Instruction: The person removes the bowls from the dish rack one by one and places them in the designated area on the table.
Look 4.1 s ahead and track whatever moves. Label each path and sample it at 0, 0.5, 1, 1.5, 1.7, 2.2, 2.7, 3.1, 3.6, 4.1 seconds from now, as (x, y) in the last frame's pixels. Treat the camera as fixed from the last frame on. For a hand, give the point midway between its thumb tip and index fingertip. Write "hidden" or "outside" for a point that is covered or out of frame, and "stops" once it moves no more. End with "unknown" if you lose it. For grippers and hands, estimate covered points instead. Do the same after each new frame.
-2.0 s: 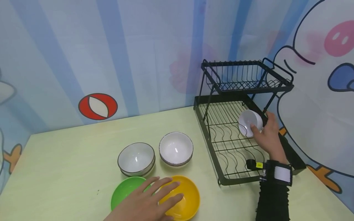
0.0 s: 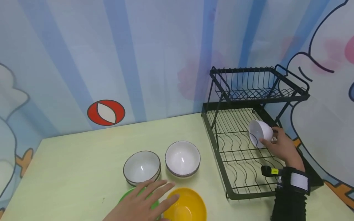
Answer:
white plastic bowl: (261, 134) (268, 131) (264, 127) (264, 126) (266, 124) (267, 125) (250, 128) (241, 132) (234, 140) (227, 150)
left hand: (176, 203) (174, 201) (174, 201) (173, 203) (172, 210) (170, 214) (170, 213) (169, 212) (166, 207) (166, 205)
right hand: (260, 132) (267, 132) (273, 125) (274, 124) (273, 124) (270, 125) (253, 122) (243, 124) (234, 128) (226, 134)

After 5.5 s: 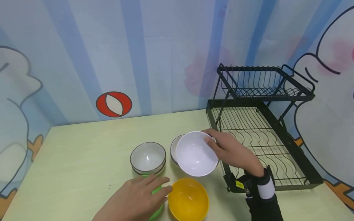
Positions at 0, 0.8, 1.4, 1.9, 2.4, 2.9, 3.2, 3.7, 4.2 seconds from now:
white plastic bowl: (197, 153) (183, 155) (182, 155) (177, 159) (171, 162) (165, 170) (163, 171) (154, 166) (127, 170)
left hand: (169, 192) (172, 197) (172, 197) (172, 194) (171, 194) (169, 195) (167, 195) (156, 186) (130, 187)
right hand: (199, 135) (187, 137) (186, 136) (181, 140) (177, 142) (171, 149) (170, 150) (176, 144) (176, 143)

